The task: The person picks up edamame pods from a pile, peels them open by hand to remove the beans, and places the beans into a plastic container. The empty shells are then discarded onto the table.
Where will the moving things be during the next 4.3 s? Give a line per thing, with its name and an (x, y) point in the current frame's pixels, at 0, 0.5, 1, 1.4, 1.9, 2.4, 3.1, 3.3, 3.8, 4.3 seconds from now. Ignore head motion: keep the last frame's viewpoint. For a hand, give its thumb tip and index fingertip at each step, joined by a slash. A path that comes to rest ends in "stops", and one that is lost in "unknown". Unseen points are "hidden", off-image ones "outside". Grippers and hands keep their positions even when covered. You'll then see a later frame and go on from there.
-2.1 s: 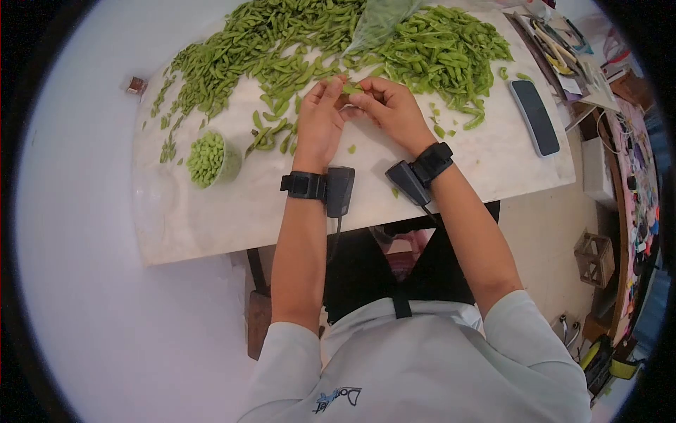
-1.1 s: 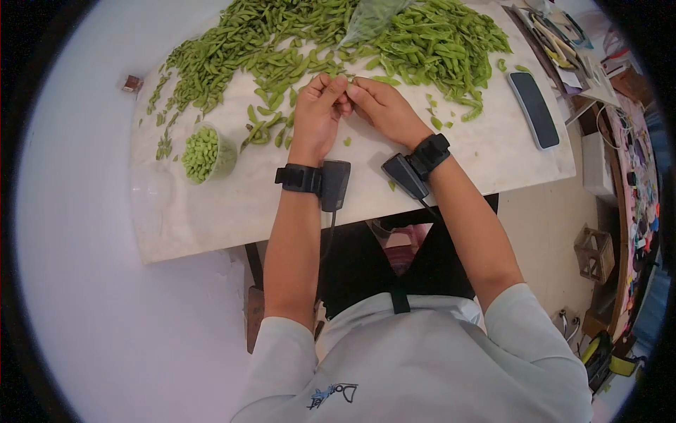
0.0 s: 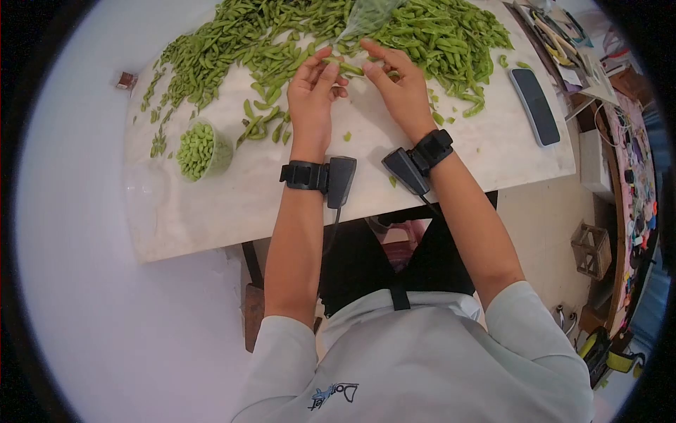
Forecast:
green edamame pod: (350, 69) (347, 73) (353, 70) (359, 74) (354, 69) (372, 63) hidden hidden hidden hidden
left hand: (332, 65)/(332, 53) (334, 65)/(340, 60) (337, 66)/(352, 65) (347, 70)/(357, 64) (339, 67)/(346, 61) (353, 69)/(362, 71) (353, 74)/(358, 74) (334, 67)/(341, 65) (343, 69)/(346, 72) (337, 69)/(340, 74)
right hand: (368, 64)/(364, 50) (356, 76)/(351, 71) (374, 59)/(365, 64) (384, 54)/(377, 59) (367, 63)/(354, 64) (383, 53)/(376, 51) (405, 47)/(397, 46) (382, 65)/(375, 62) (358, 78)/(353, 76) (356, 79)/(352, 77)

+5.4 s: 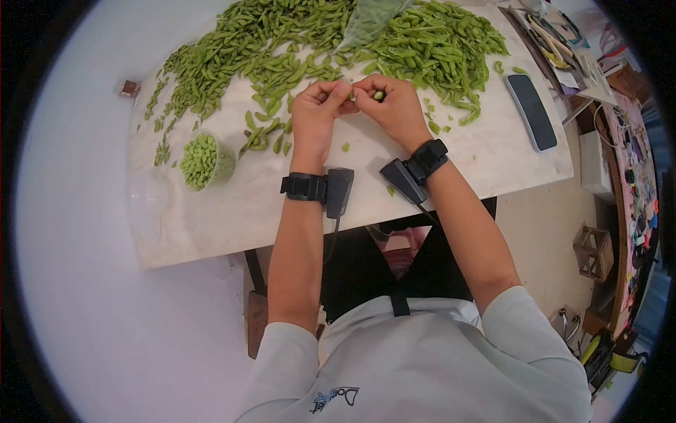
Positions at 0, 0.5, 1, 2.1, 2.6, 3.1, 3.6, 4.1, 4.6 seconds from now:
left hand: (345, 85)/(347, 85) (344, 84)/(345, 73) (347, 84)/(349, 79) (351, 93)/(358, 95) (352, 96)/(357, 96) (353, 102)/(351, 102) (348, 100)/(349, 97) (356, 96)/(357, 89) (327, 82)/(342, 91)
right hand: (356, 94)/(356, 91) (384, 70)/(379, 68) (357, 87)/(362, 100) (360, 96)/(370, 111) (359, 95)/(370, 111) (348, 96)/(365, 105) (351, 98)/(350, 88) (357, 88)/(353, 80) (384, 67)/(391, 53)

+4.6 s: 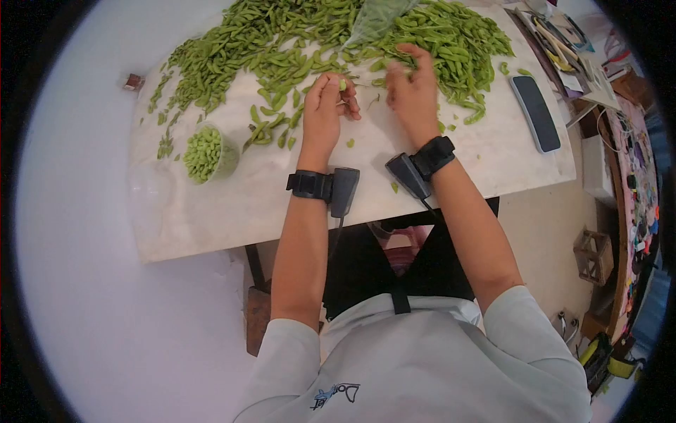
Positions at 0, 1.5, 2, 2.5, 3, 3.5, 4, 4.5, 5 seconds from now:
green edamame pod: (342, 85) (361, 75) (357, 77) (354, 76) (357, 81) stops
left hand: (334, 77)/(348, 86) (358, 74)/(365, 66) (360, 81)/(359, 69) (356, 79)/(358, 72) (350, 78)/(360, 75) (355, 78)/(369, 77) (359, 83)/(371, 76) (363, 88)/(361, 79) (295, 103)/(295, 100)
right hand: (391, 64)/(398, 51) (369, 76)/(360, 60) (370, 73)/(363, 92) (366, 78)/(363, 92) (361, 81)/(357, 104) (364, 83)/(364, 107) (368, 83)/(367, 104) (369, 78)/(370, 99) (368, 78)/(380, 102)

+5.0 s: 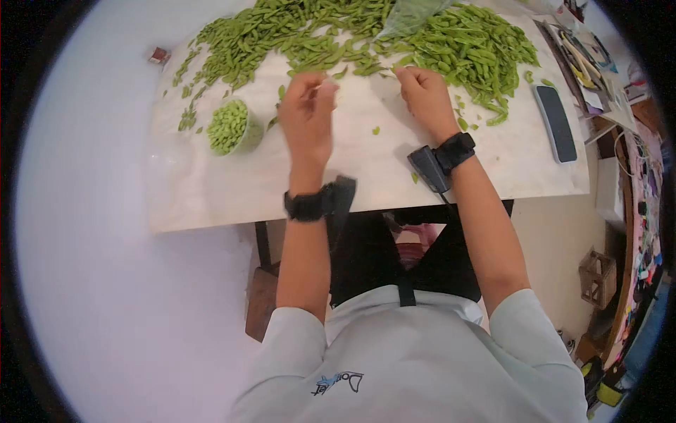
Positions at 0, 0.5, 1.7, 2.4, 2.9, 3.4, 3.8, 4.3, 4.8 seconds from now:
left hand: (328, 83)/(327, 82) (227, 146)/(223, 140) (384, 69)/(386, 66) (399, 93)/(391, 77) (401, 95)/(393, 81) (397, 86)/(388, 70) (402, 91)/(390, 72) (396, 85)/(387, 76) (391, 78)/(387, 79)
right hand: (399, 70)/(408, 94) (400, 71)/(408, 95) (395, 75)/(392, 98) (397, 73)/(394, 96) (398, 76)/(400, 97) (400, 70)/(398, 83) (406, 67)/(400, 75) (399, 71)/(393, 78) (396, 73)/(393, 80)

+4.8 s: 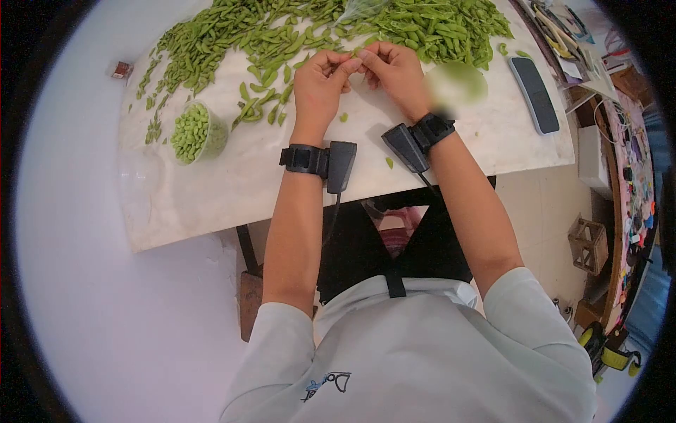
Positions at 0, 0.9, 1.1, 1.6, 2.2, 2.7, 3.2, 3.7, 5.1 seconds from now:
green edamame pod: (356, 55) (358, 53) (355, 59) (353, 63) (359, 58) (354, 61) (359, 58) (357, 59) (385, 42)
left hand: (355, 60)/(351, 62) (354, 66)/(350, 54) (355, 70)/(349, 58) (356, 73)/(349, 62) (353, 71)/(349, 60) (354, 73)/(348, 64) (354, 72)/(350, 62) (357, 77)/(349, 69) (265, 54)/(254, 52)
right hand: (360, 55)/(358, 62) (361, 53)/(361, 65) (361, 55)/(363, 67) (358, 57)/(361, 68) (361, 55)/(364, 71) (359, 57)/(363, 72) (361, 55)/(364, 70) (361, 55)/(366, 71) (384, 46)/(377, 41)

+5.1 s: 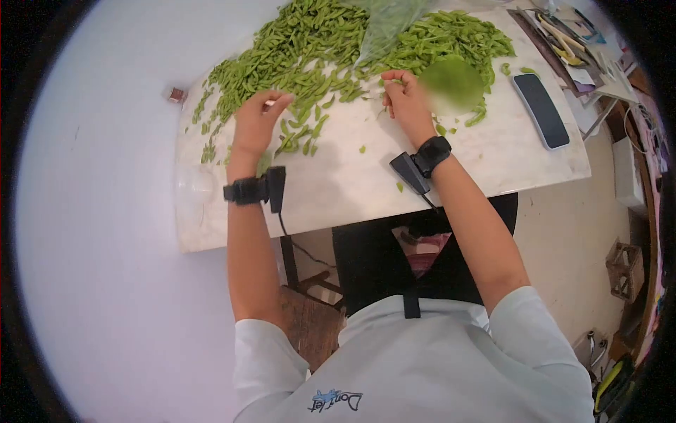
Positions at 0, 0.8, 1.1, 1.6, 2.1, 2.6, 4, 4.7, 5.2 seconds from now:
green edamame pod: hidden (334, 60) (361, 93) (359, 99) (360, 94) (361, 90) (356, 94) (359, 97) (360, 99)
left hand: (291, 101)/(284, 98) (334, 63)/(336, 57) (358, 96)/(361, 88) (353, 97)/(354, 104) (370, 107)/(370, 104) (361, 93)/(363, 90) (348, 92)/(362, 95) (349, 92)/(363, 92) (353, 95)/(365, 96)
right hand: (387, 85)/(383, 82) (380, 83)/(379, 86) (366, 91)/(367, 110) (359, 97)/(361, 111) (386, 77)/(383, 75) (365, 89)/(357, 84) (359, 99)/(355, 88) (362, 101)/(357, 87) (363, 105)/(357, 93)

